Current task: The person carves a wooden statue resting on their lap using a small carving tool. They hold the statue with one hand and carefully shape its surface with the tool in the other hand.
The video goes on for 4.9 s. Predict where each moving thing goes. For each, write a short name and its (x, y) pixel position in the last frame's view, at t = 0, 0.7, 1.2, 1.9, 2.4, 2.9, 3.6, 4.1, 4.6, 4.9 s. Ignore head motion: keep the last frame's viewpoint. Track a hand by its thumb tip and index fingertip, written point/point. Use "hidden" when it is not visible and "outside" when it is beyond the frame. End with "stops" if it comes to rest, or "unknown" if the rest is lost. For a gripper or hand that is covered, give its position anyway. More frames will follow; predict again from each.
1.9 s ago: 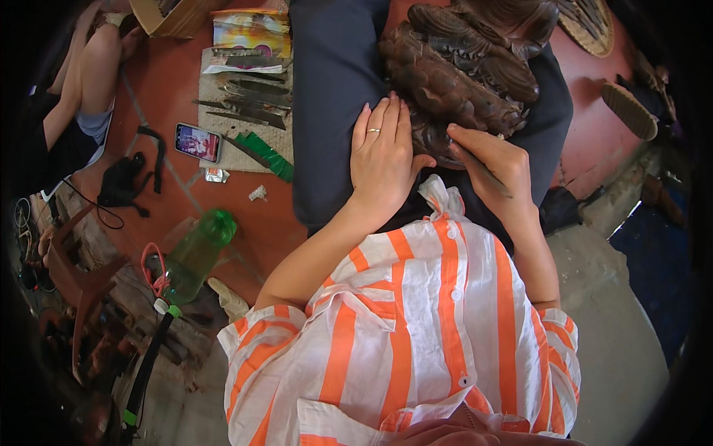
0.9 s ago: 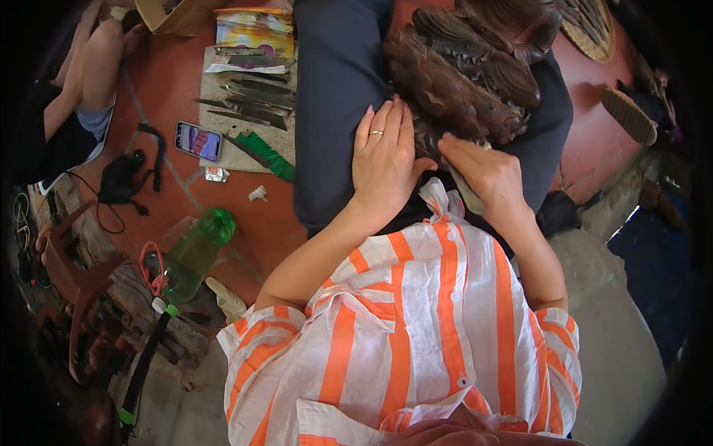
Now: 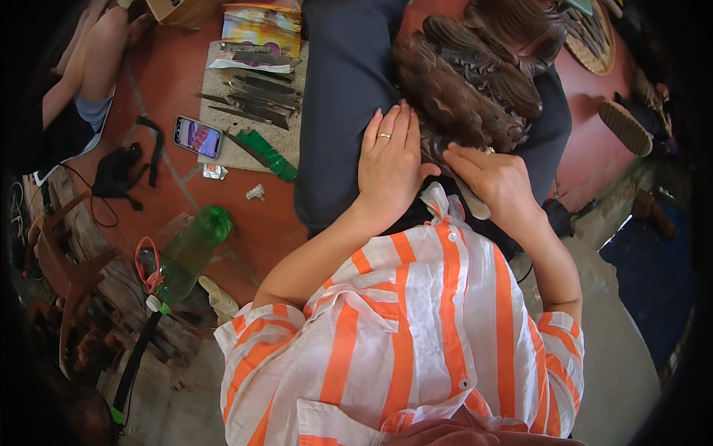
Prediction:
flat metal carving tool: (467, 194) (471, 194) (468, 192) (473, 191) (472, 196) (471, 182) (479, 183) (468, 195) (473, 174) (474, 175)
right hand: (466, 179)/(452, 158) (467, 175)/(452, 153) (467, 176)/(454, 154) (469, 176)/(453, 158) (470, 181)/(454, 161) (455, 166)/(451, 150) (464, 173)/(454, 148) (454, 173)/(450, 156) (454, 166)/(451, 148) (456, 167)/(451, 148)

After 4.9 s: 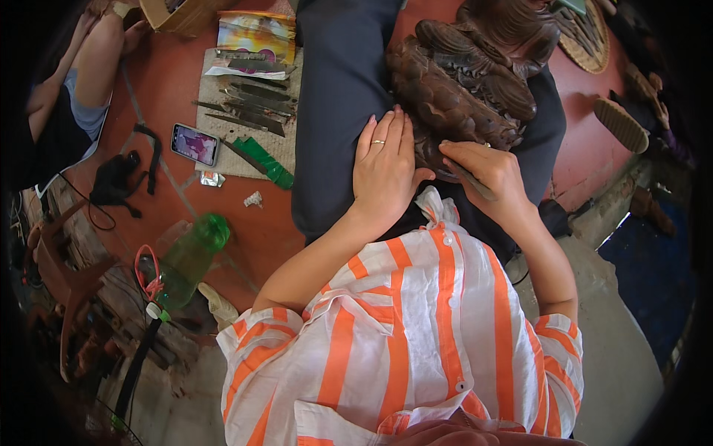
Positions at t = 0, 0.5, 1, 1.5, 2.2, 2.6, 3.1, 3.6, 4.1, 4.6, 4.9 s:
dark wooden Buddha statue: (481, 59) (480, 59) (480, 59) (479, 59) (479, 58) (479, 60) (491, 71) (472, 68) (455, 58) (456, 55) (454, 62)
flat metal carving tool: (469, 178) (474, 185) (470, 180) (457, 190) (464, 187) (485, 209) (518, 232) (515, 215) (526, 207) (545, 209) (542, 216)
left hand: (428, 172)/(408, 118) (427, 174)/(408, 119) (427, 173)/(407, 118) (426, 173)/(408, 118) (427, 172)/(407, 118) (417, 166)/(409, 120) outside outside outside outside outside
right hand: (451, 171)/(446, 152) (456, 172)/(448, 153) (454, 166)/(449, 148) (447, 180)/(441, 159) (451, 173)/(446, 156) (464, 187)/(460, 172) (523, 210)/(496, 215) (519, 197)/(501, 205) (505, 194)/(510, 192) (535, 188)/(528, 187) (533, 192)/(524, 188)

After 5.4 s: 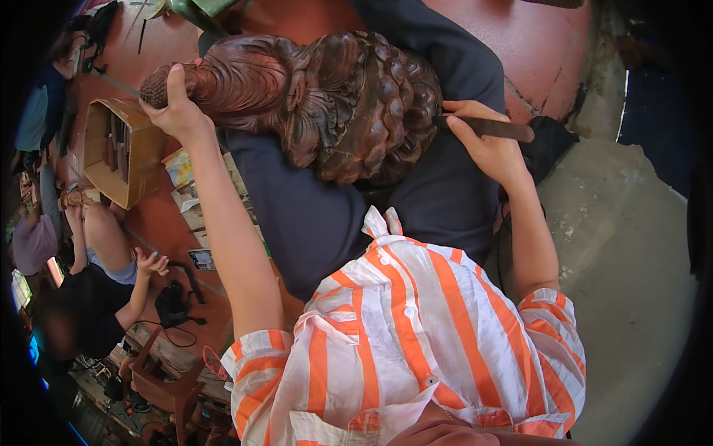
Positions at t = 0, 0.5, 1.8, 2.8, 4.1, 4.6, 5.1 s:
dark wooden Buddha statue: (303, 95) (301, 95) (299, 94) (301, 93) (296, 97) (292, 96) (288, 94)
flat metal carving tool: (486, 127) (460, 115) (466, 110) (465, 109) (435, 55) (431, 51) (438, 45)
left hand: (175, 66)/(160, 71) (173, 71)/(158, 78) (173, 74)/(159, 82) (174, 75)/(161, 84) (171, 117)/(147, 134) (171, 116)/(142, 140) (169, 117)/(141, 140)
right hand: (451, 119)/(451, 115) (425, 114)/(433, 108) (432, 108)/(438, 105) (432, 107)/(437, 100) (410, 64)/(419, 60) (405, 60)/(414, 54) (411, 59)/(416, 52)

